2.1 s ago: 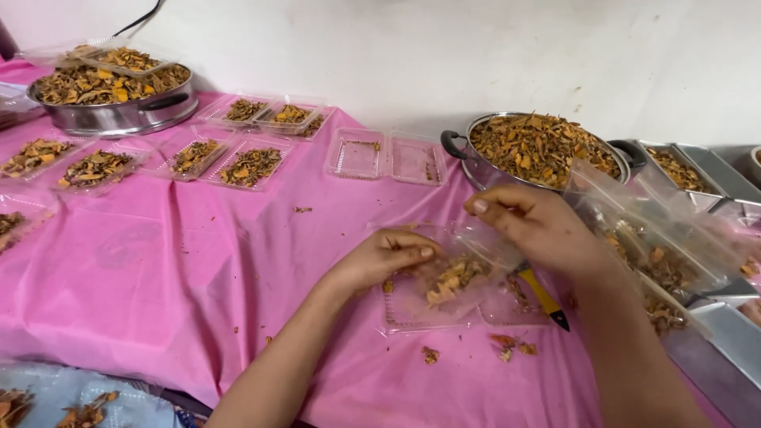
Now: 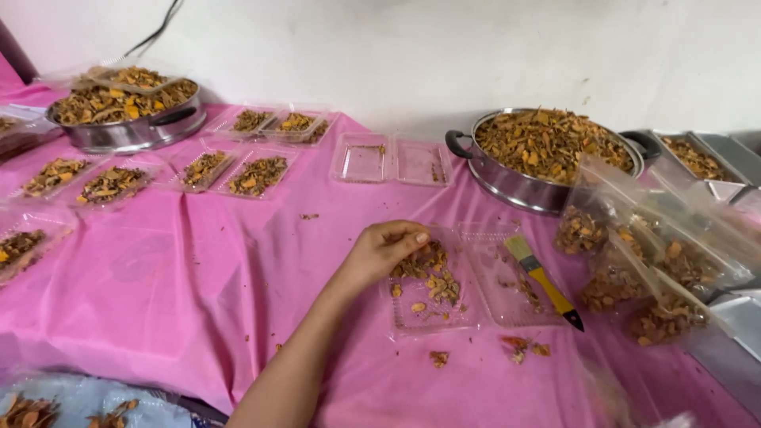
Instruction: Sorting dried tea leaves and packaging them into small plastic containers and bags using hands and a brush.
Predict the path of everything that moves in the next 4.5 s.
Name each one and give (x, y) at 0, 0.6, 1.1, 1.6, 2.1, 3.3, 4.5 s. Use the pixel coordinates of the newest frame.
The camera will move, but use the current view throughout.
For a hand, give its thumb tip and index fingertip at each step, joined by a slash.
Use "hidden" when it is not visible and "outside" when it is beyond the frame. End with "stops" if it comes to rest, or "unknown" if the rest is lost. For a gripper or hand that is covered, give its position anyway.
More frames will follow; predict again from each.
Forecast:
small clear zip bag of dried tea leaves: (618, 402) (431, 298) (418, 284) (424, 245) (429, 252) (383, 257) (385, 259)
left hand: (429, 235)/(435, 232) (376, 227)/(476, 279) (367, 227)/(463, 228) (429, 265)/(434, 204) (450, 289)/(435, 211) (404, 222)/(401, 240) (406, 222)/(402, 240)
right hand: (692, 409)/(639, 372) (449, 243)/(433, 238) (453, 247)/(434, 235) (461, 247)/(447, 239) (459, 277)/(445, 265) (416, 282)/(412, 275) (442, 299)/(427, 288)

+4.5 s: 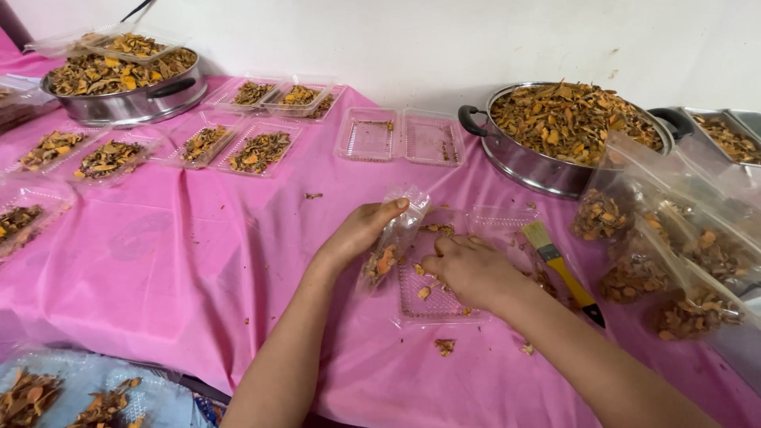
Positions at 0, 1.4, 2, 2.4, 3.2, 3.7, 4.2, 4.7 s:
small clear zip bag of dried tea leaves: (392, 241) (422, 230) (434, 234) (440, 238) (448, 235) (384, 217) (381, 242) (386, 249)
handful of dried tea leaves: (442, 256) (454, 226) (464, 226) (464, 234) (460, 231) hidden hidden hidden
left hand: (416, 203)/(411, 222) (438, 261)/(415, 196) (450, 270)/(428, 202) (454, 276)/(434, 204) (461, 275)/(441, 196) (396, 195)/(393, 176) (408, 220)/(400, 216) (420, 233)/(409, 227)
right hand: (451, 283)/(435, 272) (452, 204)/(461, 198) (500, 183)/(477, 173) (489, 180)/(491, 158) (549, 163)/(517, 151) (467, 201)/(461, 194) (456, 204)/(451, 188) (449, 228)/(424, 203)

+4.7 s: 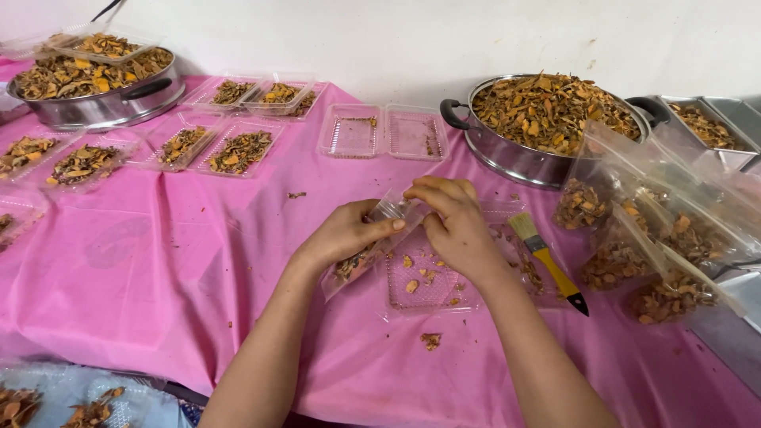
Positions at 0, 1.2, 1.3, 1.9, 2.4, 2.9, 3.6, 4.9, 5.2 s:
left hand: (404, 227)/(394, 221) (394, 197)/(388, 203) (391, 197)/(391, 209) (398, 192)/(397, 208) (402, 186)/(396, 206) (392, 185)/(383, 203) (391, 183)/(387, 203) stops
right hand: (433, 221)/(407, 196) (422, 291)/(415, 266) (408, 298)/(399, 265) (390, 259)/(391, 236) (408, 227)/(410, 228) (437, 238)/(423, 223) (430, 233)/(427, 232) (438, 217)/(423, 206) (441, 210)/(428, 201)

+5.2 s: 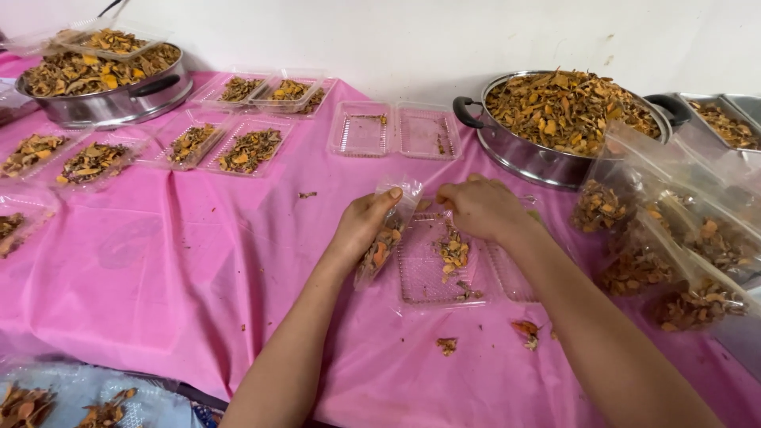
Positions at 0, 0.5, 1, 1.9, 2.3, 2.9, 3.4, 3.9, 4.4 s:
small clear zip bag of dried tea leaves: (386, 237) (384, 234) (385, 234) (389, 234) (388, 234) (409, 221) (392, 228) (399, 237) (396, 236)
left hand: (407, 190)/(401, 209) (410, 190)/(403, 207) (411, 189)/(404, 209) (416, 189)/(408, 210) (415, 191)/(408, 212) (440, 241)/(419, 185) (441, 221)/(417, 190) (445, 235)/(429, 210) (437, 230)/(426, 213)
right hand: (452, 210)/(438, 201) (457, 216)/(439, 204) (463, 215)/(442, 210) (462, 280)/(441, 255) (463, 278)/(455, 277) (448, 201)/(431, 186) (439, 239)/(429, 224) (460, 255)/(455, 249) (462, 299)/(444, 254)

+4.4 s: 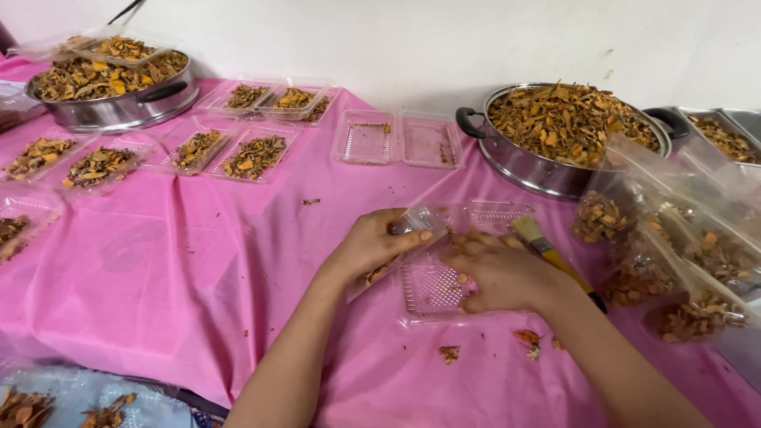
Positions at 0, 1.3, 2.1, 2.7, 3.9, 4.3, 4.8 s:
small clear zip bag of dried tea leaves: (398, 246) (397, 244) (398, 245) (399, 245) (440, 244) (440, 245) (412, 245)
left hand: (439, 241)/(428, 223) (434, 234)/(422, 218) (435, 236)/(421, 217) (435, 237)/(420, 217) (464, 283)/(446, 213) (463, 278)/(447, 213) (444, 253)/(424, 214)
right hand: (463, 310)/(446, 264) (460, 285)/(452, 263) (457, 267)/(449, 263) (459, 260)/(458, 262) (465, 247)/(453, 217) (470, 241)/(459, 212) (482, 291)/(465, 250)

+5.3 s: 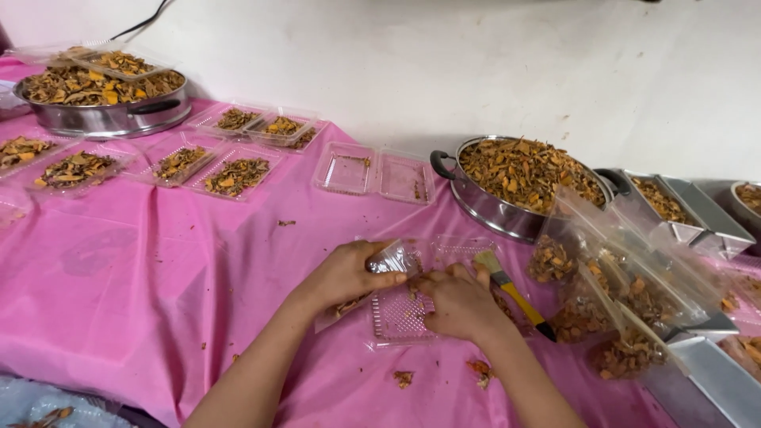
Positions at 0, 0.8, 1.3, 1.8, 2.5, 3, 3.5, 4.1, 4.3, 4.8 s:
right hand: (429, 322)/(418, 292) (420, 327)/(419, 311) (416, 340)/(414, 312) (425, 325)/(422, 317) (423, 331)/(415, 292) (423, 319)/(423, 308) (422, 302)/(428, 306) (417, 288)/(422, 288) (415, 302)/(414, 274) (428, 316)/(421, 289)

